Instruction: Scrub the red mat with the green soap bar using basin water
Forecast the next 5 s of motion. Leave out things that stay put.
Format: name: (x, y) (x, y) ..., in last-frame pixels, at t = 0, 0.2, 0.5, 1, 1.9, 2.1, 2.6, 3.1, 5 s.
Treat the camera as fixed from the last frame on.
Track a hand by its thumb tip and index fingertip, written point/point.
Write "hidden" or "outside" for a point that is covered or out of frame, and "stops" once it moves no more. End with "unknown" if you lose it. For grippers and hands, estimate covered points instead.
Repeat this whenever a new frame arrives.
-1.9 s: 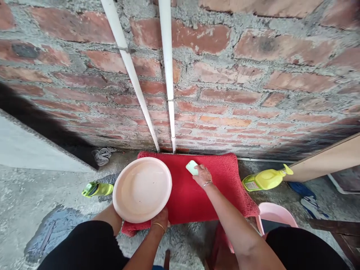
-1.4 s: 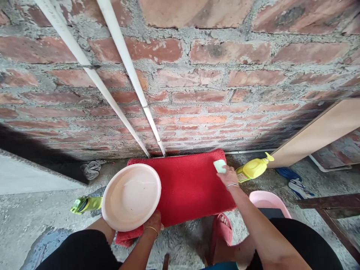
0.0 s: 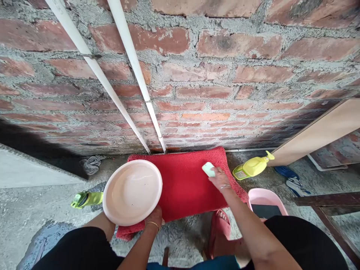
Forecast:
light green soap bar: (209, 170) (241, 177) (197, 182) (208, 179) (201, 191) (230, 190) (196, 205) (229, 202) (168, 209)
right hand: (210, 178)/(210, 170) (237, 181)/(243, 178) (199, 191)/(199, 182) (212, 189)/(210, 179) (207, 202)/(202, 192) (233, 199)/(232, 190) (206, 215)/(200, 204) (235, 214)/(230, 202) (176, 217)/(170, 208)

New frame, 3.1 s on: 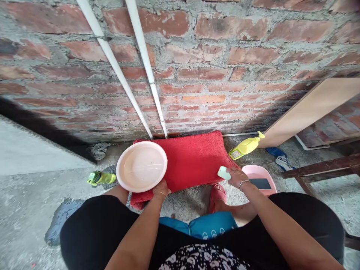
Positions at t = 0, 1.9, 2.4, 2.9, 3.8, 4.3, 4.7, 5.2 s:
light green soap bar: (224, 173) (173, 180) (211, 166) (195, 172) (197, 185) (220, 173) (188, 164) (227, 159)
right hand: (230, 181)/(225, 173) (180, 185)/(174, 179) (216, 174)/(212, 166) (201, 180)/(197, 173) (206, 190)/(198, 184) (226, 179)/(221, 171) (194, 170)/(189, 164) (228, 166)/(230, 159)

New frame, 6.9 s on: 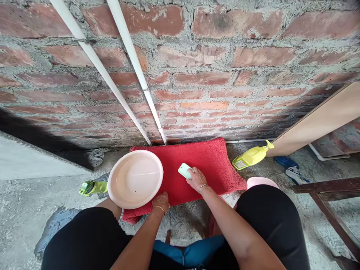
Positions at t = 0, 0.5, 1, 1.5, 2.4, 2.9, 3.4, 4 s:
light green soap bar: (186, 171) (243, 175) (183, 167) (233, 166) (200, 152) (193, 153) (184, 152) (208, 157)
left hand: (167, 207)/(166, 198) (166, 207)/(166, 199) (166, 205)/(165, 199) (165, 206)/(166, 199) (165, 205)/(166, 198) (165, 205)/(166, 198) (168, 201)/(168, 196) (176, 171)/(172, 162)
right hand: (188, 180)/(188, 172) (235, 176)/(241, 175) (186, 175)/(185, 167) (229, 171)/(235, 168) (199, 159)/(201, 153) (191, 159)/(195, 153) (185, 159)/(185, 152) (206, 164)/(209, 157)

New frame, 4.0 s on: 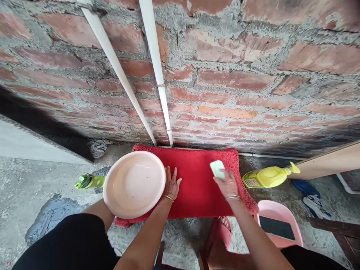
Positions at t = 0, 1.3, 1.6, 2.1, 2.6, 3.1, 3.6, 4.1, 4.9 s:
light green soap bar: (218, 170) (174, 158) (220, 160) (188, 161) (215, 165) (188, 157) (187, 149) (235, 168) (220, 172)
left hand: (179, 179)/(176, 168) (179, 178)/(176, 169) (180, 178)/(177, 168) (179, 178)/(177, 169) (180, 178)/(177, 169) (179, 179)/(177, 169) (180, 178)/(177, 168) (180, 179)/(177, 169) (175, 211)/(174, 196)
right hand: (215, 177)/(219, 170) (177, 166)/(176, 158) (217, 167)/(220, 160) (188, 169)/(190, 162) (213, 172)/(217, 166) (187, 164)/(189, 158) (188, 156)/(189, 149) (227, 169)/(234, 167) (217, 180)/(221, 173)

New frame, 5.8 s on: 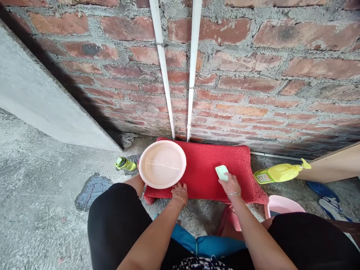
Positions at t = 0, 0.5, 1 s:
light green soap bar: (222, 173) (193, 178) (215, 174)
left hand: (184, 197)/(184, 183) (178, 195)/(180, 190) (177, 198)/(179, 191)
right hand: (221, 180)/(225, 174) (196, 187)/(194, 179) (214, 180)/(218, 175)

